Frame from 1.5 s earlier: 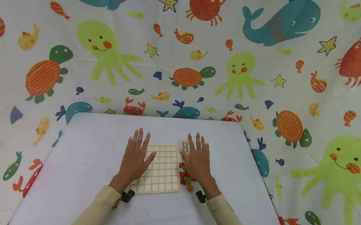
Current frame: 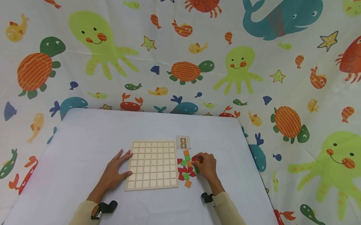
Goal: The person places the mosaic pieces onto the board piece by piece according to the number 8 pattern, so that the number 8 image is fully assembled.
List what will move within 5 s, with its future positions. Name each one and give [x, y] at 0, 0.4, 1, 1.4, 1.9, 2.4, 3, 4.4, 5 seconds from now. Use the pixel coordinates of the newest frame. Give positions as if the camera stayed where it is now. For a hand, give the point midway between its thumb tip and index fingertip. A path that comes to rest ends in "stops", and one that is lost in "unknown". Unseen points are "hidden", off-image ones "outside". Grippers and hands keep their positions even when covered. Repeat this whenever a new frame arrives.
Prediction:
red quarter-circle tile: [195, 159] [193, 160] [168, 151] [153, 151] [148, 151] stops
right hand: [190, 160] [189, 159] [165, 153] [149, 152] [143, 152] [145, 152] [145, 150] [177, 149] [182, 151]

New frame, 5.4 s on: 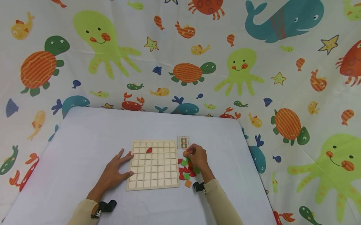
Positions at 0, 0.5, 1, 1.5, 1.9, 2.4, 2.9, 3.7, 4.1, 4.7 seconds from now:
orange square tile: [186, 153] [181, 149] [165, 149] [156, 150] stops
red quarter-circle tile: [180, 161] [180, 161] [180, 161] [180, 161] [180, 161] [180, 161] [180, 161] [181, 160] [175, 154] [161, 150]
right hand: [183, 153] [178, 149] [162, 149] [153, 150] [152, 149] [160, 151] [176, 157] [176, 160] [171, 153] [157, 148]

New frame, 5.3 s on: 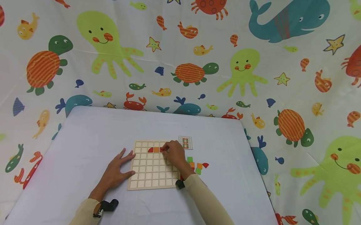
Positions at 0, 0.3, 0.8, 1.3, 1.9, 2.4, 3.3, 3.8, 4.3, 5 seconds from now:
green square tile: [190, 159] [190, 159] [190, 159] [190, 159] [187, 158] [170, 156] [155, 157] [152, 157] stops
right hand: [159, 152] [166, 153] [185, 156] [188, 158] [185, 157] [167, 156] [152, 156] [150, 156] [147, 157] [154, 156]

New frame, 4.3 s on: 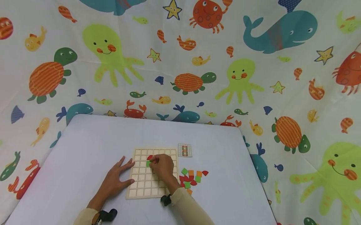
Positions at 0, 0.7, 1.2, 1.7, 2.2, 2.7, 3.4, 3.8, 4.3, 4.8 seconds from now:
green square tile: [184, 171] [184, 171] [184, 171] [184, 171] [184, 171] [184, 171] [183, 170] [178, 164] [164, 162] [162, 162]
right hand: [146, 163] [153, 163] [176, 160] [185, 165] [189, 172] [188, 173] [180, 170] [175, 164] [161, 162] [159, 162]

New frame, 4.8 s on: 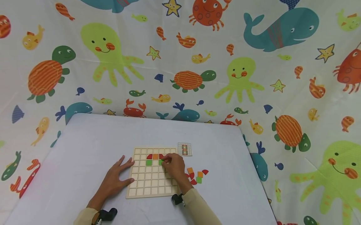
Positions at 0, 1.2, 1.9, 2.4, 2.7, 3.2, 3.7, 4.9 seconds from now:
red quarter-circle tile: [205, 172] hidden [205, 172] [200, 168] [184, 162] [161, 161] [154, 165] [149, 169]
right hand: [159, 162] [191, 163] [203, 173] [197, 168] [181, 163] [159, 162] [151, 166] [143, 172]

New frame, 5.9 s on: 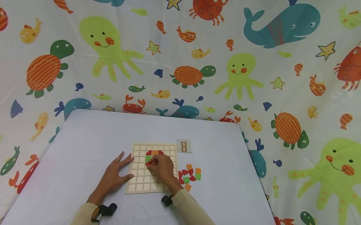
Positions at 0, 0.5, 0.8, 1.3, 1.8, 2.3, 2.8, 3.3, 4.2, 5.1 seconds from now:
orange square tile: [190, 167] [190, 167] [190, 167] [190, 167] [190, 167] [189, 167] [185, 164] [170, 161] [155, 164] [154, 164]
right hand: [144, 165] [144, 165] [154, 162] [178, 159] [186, 163] [185, 167] [182, 163] [166, 160] [151, 163] [171, 159]

